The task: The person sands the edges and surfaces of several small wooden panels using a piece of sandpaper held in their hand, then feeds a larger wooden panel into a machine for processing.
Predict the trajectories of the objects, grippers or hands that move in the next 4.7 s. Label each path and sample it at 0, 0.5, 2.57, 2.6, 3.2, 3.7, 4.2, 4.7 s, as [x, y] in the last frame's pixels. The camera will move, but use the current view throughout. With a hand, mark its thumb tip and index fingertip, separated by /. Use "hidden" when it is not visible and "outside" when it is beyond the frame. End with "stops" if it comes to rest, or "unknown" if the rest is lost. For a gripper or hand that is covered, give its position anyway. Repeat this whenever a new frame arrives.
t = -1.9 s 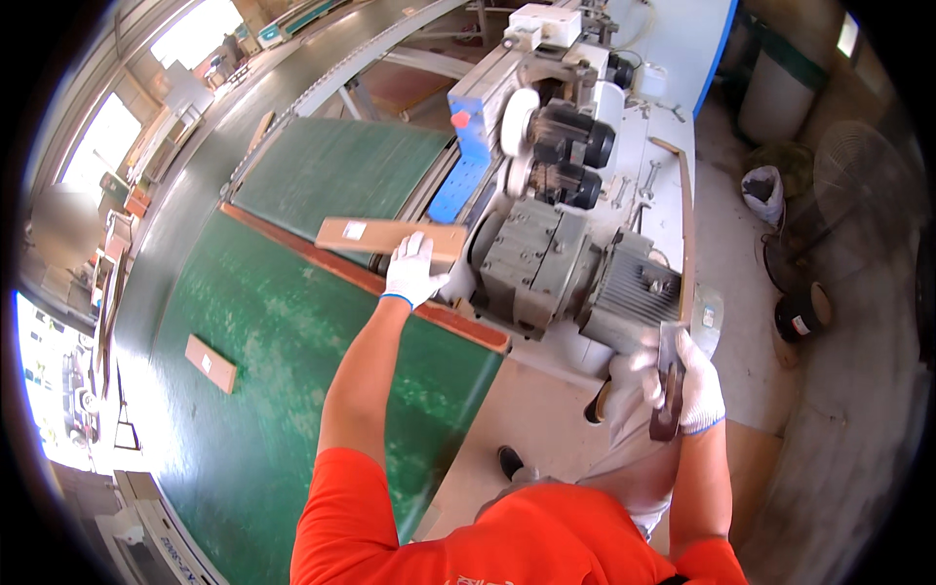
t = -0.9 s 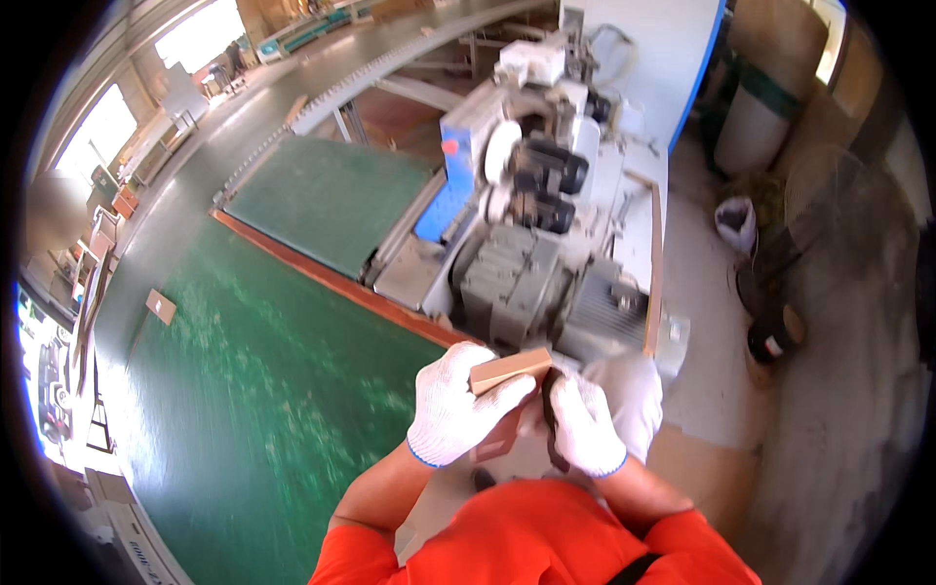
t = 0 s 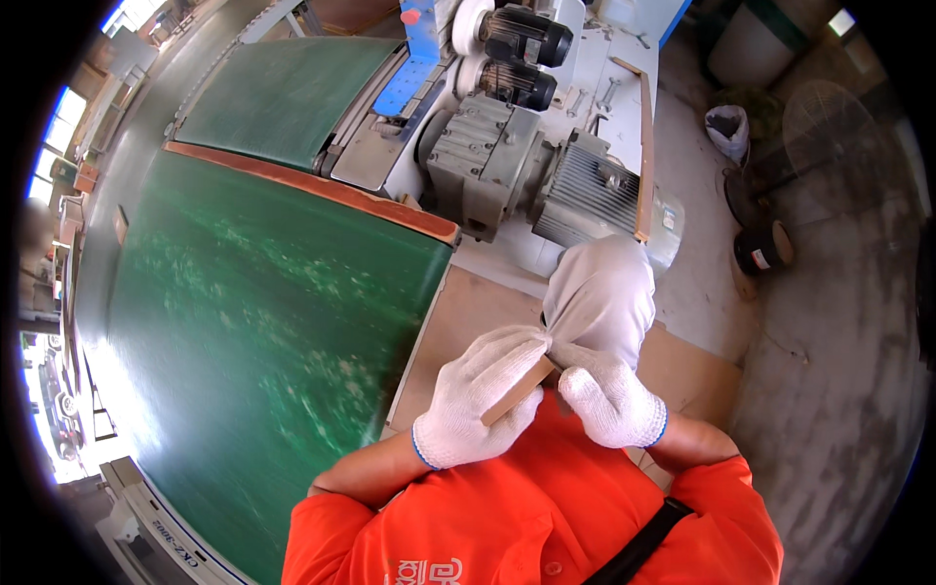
small narrow wooden panel: [519, 390] [561, 403] [150, 80] stops
flat metal scraper: [557, 374] [588, 389] [591, 245] [593, 245] [637, 236] [637, 227] [629, 232] [630, 238]
left hand: [532, 388]/[546, 348] [563, 396]/[583, 362] [262, 323]/[253, 320] [261, 323]/[253, 321] [252, 327]/[232, 333] [263, 327]/[241, 330] [273, 321]/[254, 320] [281, 316]/[261, 316]
right hand: [563, 376]/[538, 352] [587, 374]/[571, 378] [594, 185]/[568, 201] [600, 186]/[574, 201] [642, 186]/[628, 203] [656, 178]/[629, 198] [641, 180]/[624, 200] [644, 185]/[627, 202]

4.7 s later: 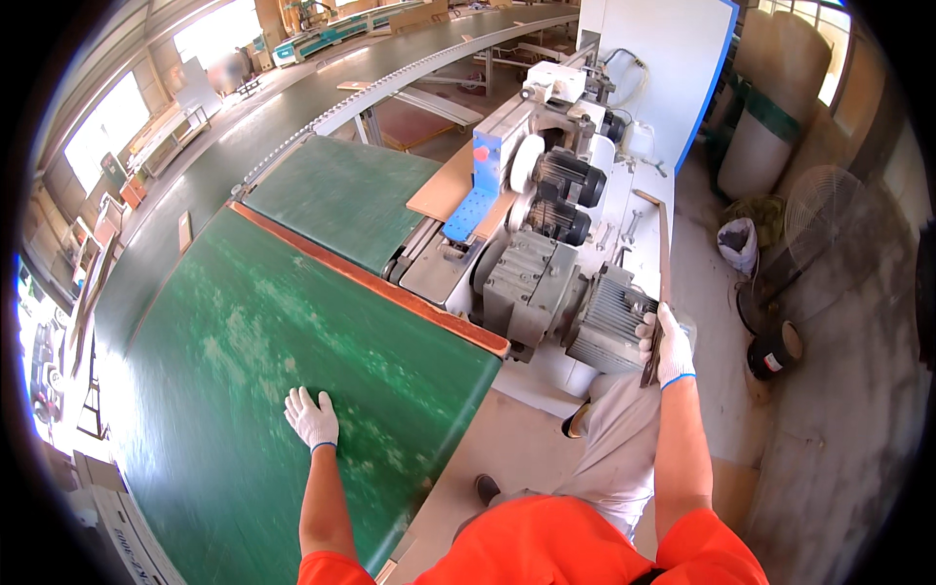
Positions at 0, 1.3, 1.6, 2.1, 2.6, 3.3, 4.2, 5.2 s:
flat metal scraper: [652, 351] [678, 360] [674, 355] [669, 355] [650, 343] [686, 348] [658, 337] [435, 351]
large wide wooden panel: [450, 187] [435, 223] [412, 240] [391, 277] [348, 293] [350, 270] [308, 274] [277, 338]
left hand: [321, 395]/[300, 390] [453, 289]/[411, 270] [455, 291]/[416, 268] [454, 307]/[421, 279] [380, 343]/[347, 320] [469, 282]/[437, 254] [409, 322]/[387, 296] [322, 434]/[330, 415]
right hand: [663, 304]/[649, 320] [684, 312]/[671, 329] [678, 306]/[666, 323] [670, 308]/[661, 323] [650, 297]/[642, 310] [690, 306]/[676, 320] [646, 295]/[643, 306] [408, 337]/[407, 332]

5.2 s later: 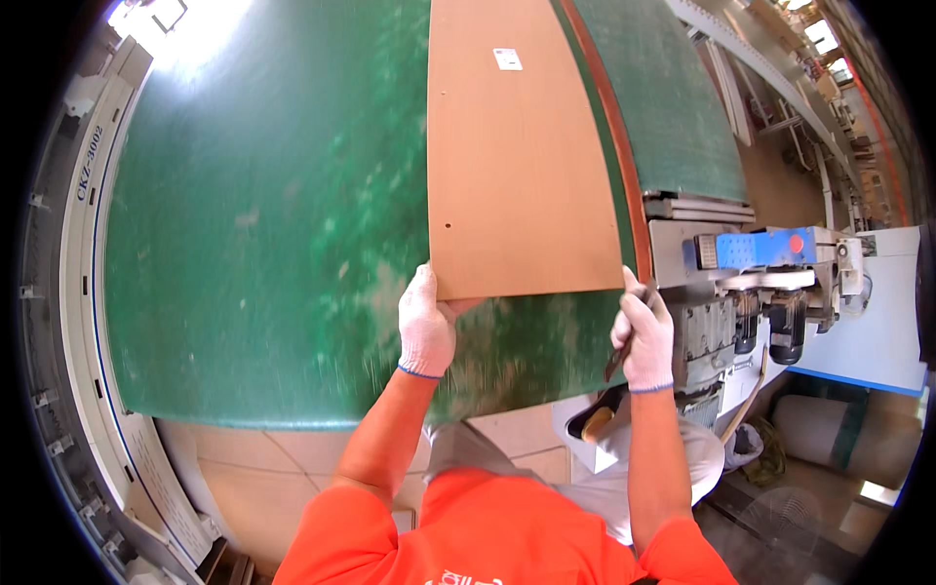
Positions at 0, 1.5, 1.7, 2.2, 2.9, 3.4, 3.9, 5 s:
flat metal scraper: [627, 336] [673, 415] [659, 405] [692, 361] [654, 378] [662, 378] [659, 377] [674, 382]
large wide wooden panel: [515, 124] [560, 180] [533, 185] [862, 91] stops
long wooden panel: hidden hidden hidden hidden hidden hidden [761, 246] [697, 261]
left hand: [430, 268]/[456, 250] [486, 367]/[529, 362] [429, 340]/[454, 334] [384, 254]/[379, 265] [491, 245]/[492, 222] [484, 256]/[480, 227] [473, 246]/[468, 218] [624, 277]/[627, 208]
right hand: [627, 297]/[623, 283] [712, 373]/[705, 339] [668, 363]/[666, 356] [678, 373]/[687, 362] [653, 398]/[667, 379] [654, 396]/[662, 382] [653, 397]/[659, 386] [668, 401]/[674, 389]

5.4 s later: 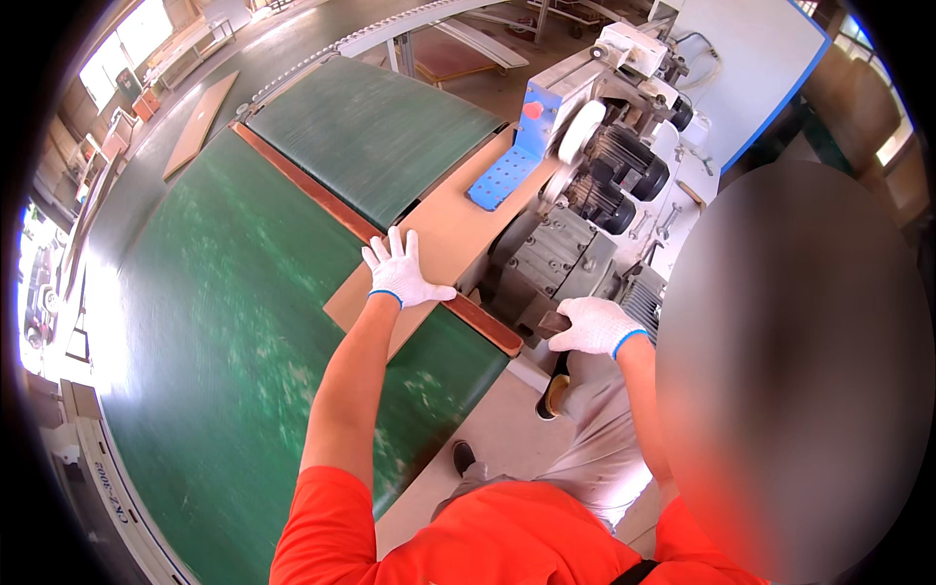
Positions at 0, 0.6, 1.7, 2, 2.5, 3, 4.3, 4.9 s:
flat metal scraper: [556, 323] [550, 327] [559, 299] [515, 319] [530, 341] [507, 331] [501, 326] [500, 327]
long wooden panel: [439, 246] [398, 307] [320, 307] [245, 310] [122, 170] stops
left hand: [447, 294]/[407, 233] [357, 386]/[341, 318] [417, 356]/[396, 324] [442, 367]/[412, 335] [382, 345]/[364, 327] [357, 359]/[339, 345] [344, 383]/[326, 372] [342, 387]/[325, 377]
right hand: [559, 342]/[570, 325] [553, 350]/[566, 332] [556, 321]/[569, 300] [517, 343]/[532, 322] [535, 364]/[546, 347] [521, 353]/[524, 343] [515, 346]/[516, 337] [516, 346]/[517, 338]

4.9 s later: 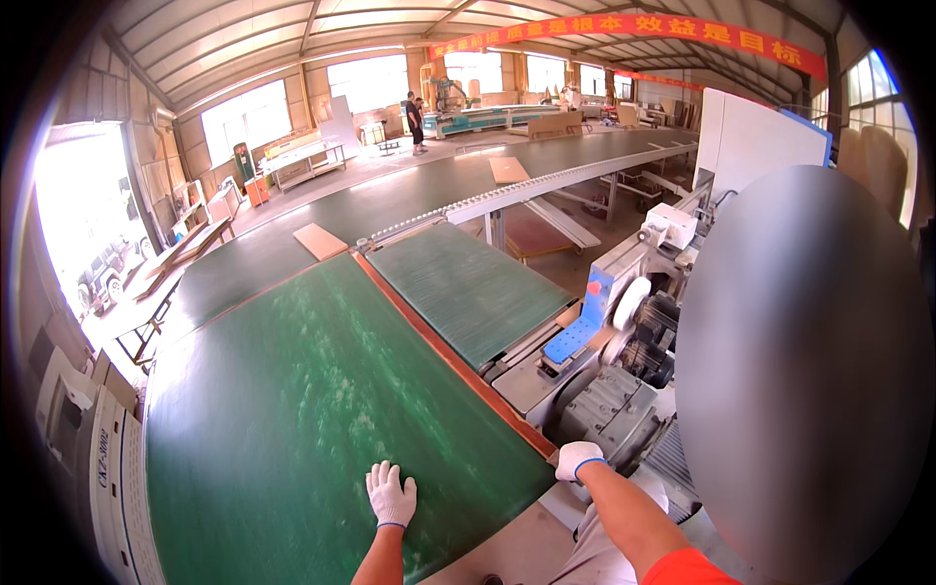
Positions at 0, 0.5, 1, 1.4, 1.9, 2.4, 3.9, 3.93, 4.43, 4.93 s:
flat metal scraper: [554, 458] [553, 455] [556, 458] [654, 413] [698, 439] [694, 445] hidden hidden [693, 458] [693, 458]
long wooden panel with label: hidden [556, 350] [556, 350] [556, 350] [521, 368] [493, 374] [300, 259] stops
left hand: [409, 481]/[395, 468] [403, 477]/[390, 464] [401, 468]/[388, 456] [415, 454]/[400, 442] [457, 419]/[441, 401] [442, 391]/[422, 376] [484, 497]/[469, 467] [479, 495]/[462, 466] [425, 470]/[406, 450] [408, 470]/[391, 454]
right hand: [566, 473]/[568, 469] [563, 471]/[563, 465] [569, 474]/[573, 470] [650, 425]/[662, 425] [687, 446]/[693, 457] [689, 441]/[705, 438] [539, 474]/[563, 466] [537, 475]/[561, 467] [533, 484]/[560, 471] [529, 480]/[560, 466]

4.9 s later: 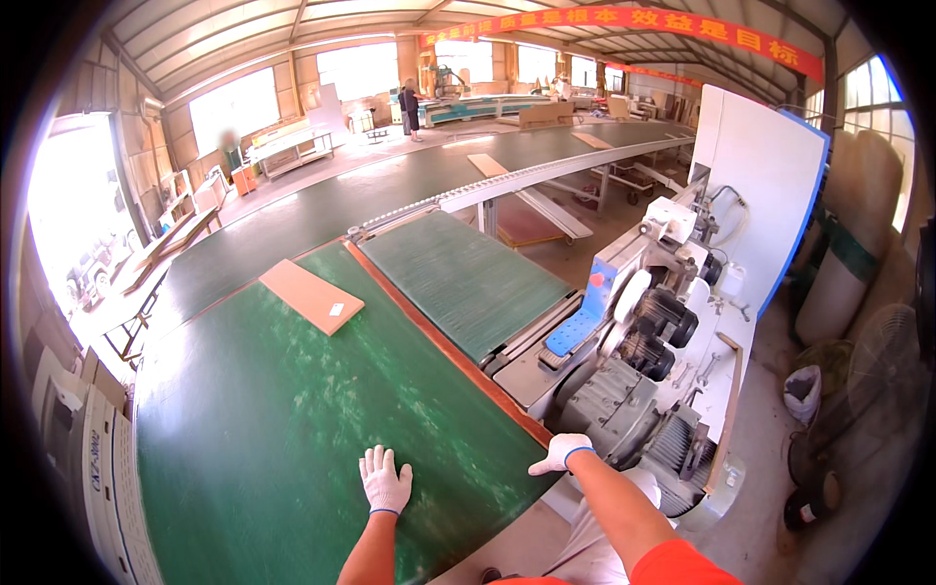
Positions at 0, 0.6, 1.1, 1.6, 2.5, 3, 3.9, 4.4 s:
long wooden panel: hidden hidden hidden hidden [548, 348] [528, 367] [482, 398] [446, 500]
left hand: [407, 468]/[388, 451] [400, 468]/[383, 453] [399, 466]/[382, 452] [399, 465]/[383, 452] [403, 458]/[383, 442] [511, 427]/[489, 397] [431, 407]/[413, 397] [372, 443]/[358, 430]
right hand: [532, 475]/[561, 460] [532, 479]/[559, 460] [537, 483]/[557, 459] [537, 483]/[560, 461] [537, 484]/[557, 458] [532, 481]/[564, 448] [523, 463]/[560, 427] [525, 461]/[543, 450]

